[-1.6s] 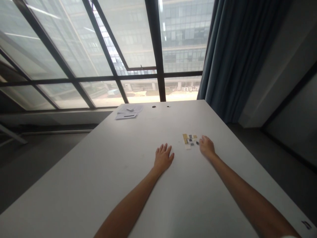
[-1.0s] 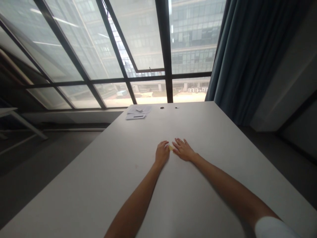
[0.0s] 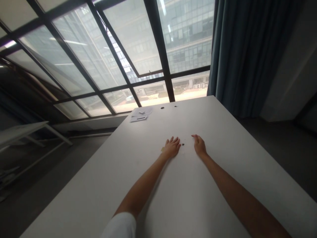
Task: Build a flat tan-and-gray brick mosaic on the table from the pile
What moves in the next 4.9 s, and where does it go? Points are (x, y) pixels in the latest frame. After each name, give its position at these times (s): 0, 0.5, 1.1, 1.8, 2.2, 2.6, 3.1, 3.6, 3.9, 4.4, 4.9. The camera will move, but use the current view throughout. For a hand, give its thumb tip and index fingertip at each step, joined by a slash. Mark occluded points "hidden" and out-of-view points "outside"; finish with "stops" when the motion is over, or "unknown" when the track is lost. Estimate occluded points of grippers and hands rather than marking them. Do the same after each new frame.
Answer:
pile of small tan and gray bricks: (172, 146) (169, 146) (158, 148) (146, 151) (146, 159) (147, 154) (148, 149) (151, 146) (144, 148) (149, 147) (144, 149)
left hand: (180, 145)/(181, 140) (186, 150)/(188, 144) (161, 151)/(159, 145) (169, 142)/(168, 135) (152, 151)/(155, 146) (155, 152)/(156, 144) (153, 153)/(148, 144) (153, 142)/(153, 135) (155, 152)/(158, 144) (153, 150)/(153, 142) (159, 154)/(159, 145)

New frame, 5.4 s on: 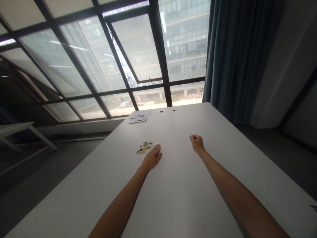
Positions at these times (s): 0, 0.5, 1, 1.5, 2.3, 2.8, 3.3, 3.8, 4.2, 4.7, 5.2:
pile of small tan and gray bricks: (145, 147) (145, 147) (145, 146) (141, 148) (124, 163) (128, 162) stops
left hand: (161, 153)/(161, 146) (161, 154)/(162, 147) (145, 148)/(143, 143) (155, 144)/(151, 139) (141, 158)/(138, 152) (117, 163)/(118, 159) (122, 173)/(124, 172) (118, 168)/(119, 164) (121, 163)/(124, 159) (127, 161)/(130, 158) (127, 161)/(130, 160)

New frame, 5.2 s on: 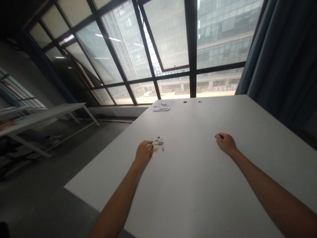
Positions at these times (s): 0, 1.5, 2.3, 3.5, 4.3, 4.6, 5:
tan rectangular brick plate: (150, 152) (150, 152) (150, 152) (149, 150) (194, 141) (199, 143) (201, 144)
left hand: (151, 144)/(153, 144) (142, 142)/(144, 141) (147, 145)/(147, 146) (150, 153)/(148, 150) (194, 145)/(192, 139) (199, 147)/(197, 141) (200, 149)/(199, 141)
right hand: (218, 136)/(216, 138) (217, 137)/(215, 138) (217, 137)/(215, 138) (217, 136)/(215, 138) (216, 136)/(214, 138) (211, 139)/(208, 136) (206, 149)/(201, 139)

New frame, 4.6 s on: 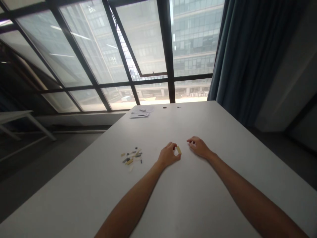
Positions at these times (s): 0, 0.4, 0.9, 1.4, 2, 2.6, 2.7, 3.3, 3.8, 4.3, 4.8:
tan rectangular brick plate: (179, 150) (180, 150) (181, 152) (182, 150) (182, 150) (182, 154) (181, 154) (181, 155) (182, 156) (181, 153) (182, 141)
left hand: (179, 154)/(177, 148) (180, 156)/(179, 148) (180, 157)/(180, 149) (180, 156)/(181, 148) (181, 156)/(182, 147) (180, 160)/(181, 152) (180, 160)/(182, 152) (180, 162)/(182, 152) (180, 162)/(182, 153) (180, 159)/(181, 150) (180, 146)/(181, 138)
right hand: (190, 144)/(187, 142) (186, 155)/(180, 146) (184, 156)/(181, 149) (184, 155)/(182, 148) (185, 155)/(182, 148) (185, 159)/(182, 152) (185, 159)/(182, 152) (185, 161)/(182, 153) (185, 161)/(182, 153) (185, 158)/(182, 150) (185, 146)/(182, 139)

